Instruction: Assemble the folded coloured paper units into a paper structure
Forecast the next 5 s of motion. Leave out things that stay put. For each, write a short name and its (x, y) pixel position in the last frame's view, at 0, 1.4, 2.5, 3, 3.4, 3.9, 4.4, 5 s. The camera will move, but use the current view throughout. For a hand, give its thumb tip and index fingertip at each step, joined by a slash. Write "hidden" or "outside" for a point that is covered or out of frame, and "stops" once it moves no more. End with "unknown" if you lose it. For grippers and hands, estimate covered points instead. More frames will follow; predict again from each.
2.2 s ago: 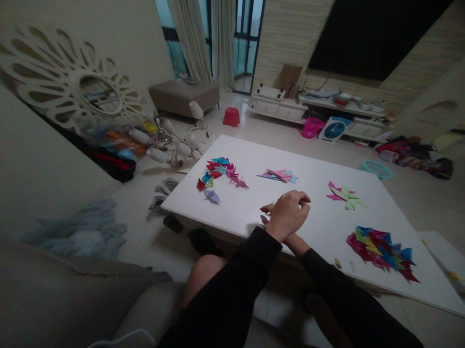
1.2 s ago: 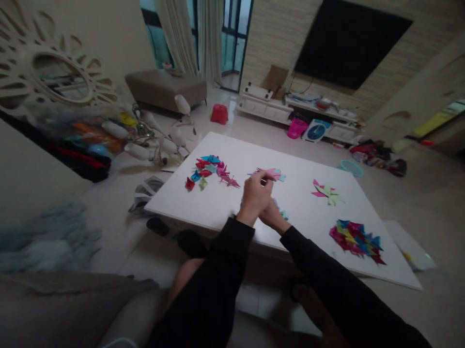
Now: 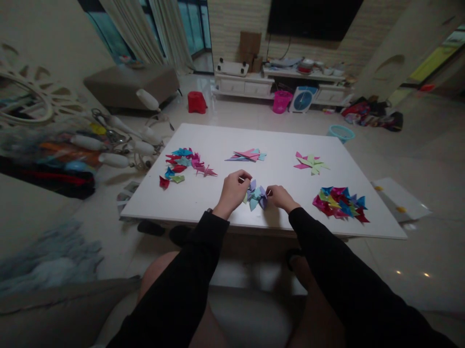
light pink folded paper unit: (207, 171) (207, 171) (207, 171) (207, 171) (223, 172) (256, 172) (261, 178) (260, 185)
left hand: (247, 180)/(253, 180) (261, 192)/(269, 188) unknown
right hand: (269, 198)/(266, 196) (254, 189)/(255, 166) (282, 178)/(286, 155) (287, 176)/(289, 154) (281, 178)/(282, 157) (280, 181)/(277, 176) (266, 178)/(265, 171) (261, 181)/(260, 179)

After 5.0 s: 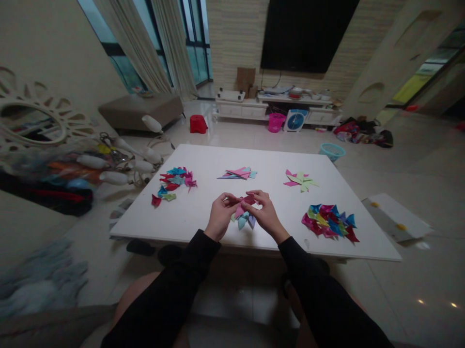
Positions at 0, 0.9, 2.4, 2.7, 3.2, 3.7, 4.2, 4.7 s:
light pink folded paper unit: (242, 205) (243, 206) (242, 207) (241, 208) (241, 205) (239, 205) (256, 201) (255, 201)
left hand: (244, 204)/(234, 200) (244, 205)/(233, 200) (246, 208)/(246, 203) (242, 205)/(244, 200) (242, 207)/(243, 202) (240, 207)/(241, 198) (231, 205)/(231, 192) (219, 202)/(222, 192)
right hand: (242, 202)/(243, 199) (243, 203)/(245, 199) (245, 202)/(246, 205) (243, 202)/(244, 204) (243, 203)/(243, 204) (245, 202)/(244, 203) (262, 198)/(261, 199) (260, 198)/(258, 199)

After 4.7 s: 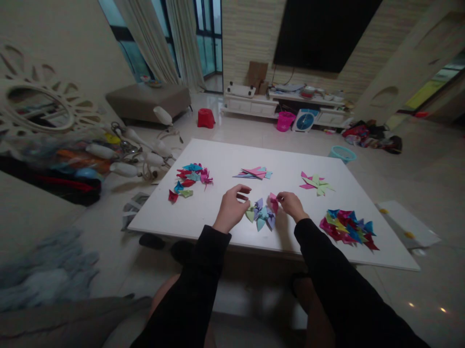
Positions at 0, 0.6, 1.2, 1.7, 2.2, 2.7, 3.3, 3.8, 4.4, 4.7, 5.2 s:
magenta folded paper unit: (206, 178) (206, 178) (206, 178) (210, 180) (278, 202) (273, 204) (272, 210) (274, 210) (275, 210) (275, 212) (276, 215)
left hand: (247, 203)/(251, 193) (248, 203)/(254, 197) (214, 198)/(212, 193) (222, 192)/(219, 188) (271, 203)/(263, 198) (266, 203)/(264, 201) (273, 209)/(270, 210) (275, 210)/(271, 211) (278, 211)/(272, 211) stops
right hand: (279, 200)/(276, 201) (276, 208)/(270, 198) (281, 207)/(272, 202) (296, 210)/(288, 205) (294, 204)/(290, 206) (281, 201)/(277, 201) (276, 210)/(276, 209) (277, 209)/(278, 207) (277, 210)/(276, 206) stops

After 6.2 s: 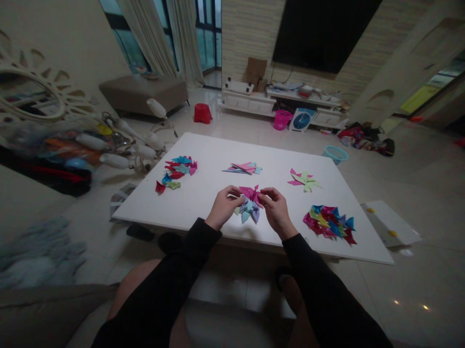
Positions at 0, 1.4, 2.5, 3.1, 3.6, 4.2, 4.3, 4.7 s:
magenta folded paper unit: (251, 194) (234, 215) (241, 218) hidden hidden hidden hidden hidden
left hand: (248, 199)/(242, 194) (232, 214)/(230, 215) (251, 211)/(246, 210) (255, 228)/(249, 228) stops
right hand: (258, 195)/(262, 192) (267, 191)/(270, 193) (245, 216)/(253, 210) (248, 233)/(253, 216) stops

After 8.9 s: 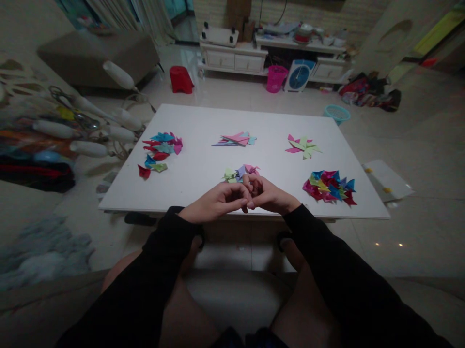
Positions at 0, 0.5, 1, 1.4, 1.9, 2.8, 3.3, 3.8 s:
left hand: (254, 202)/(248, 206) (253, 201)/(247, 205) (253, 200)/(247, 204) (252, 201)/(250, 205) (253, 201)/(248, 204) (184, 167)/(184, 168) unknown
right hand: (247, 208)/(252, 190) (247, 208)/(251, 189) (247, 209)/(251, 189) (248, 209)/(252, 189) (245, 209)/(251, 190) (237, 228)/(235, 222) (247, 234)/(241, 223) (248, 227)/(243, 219)

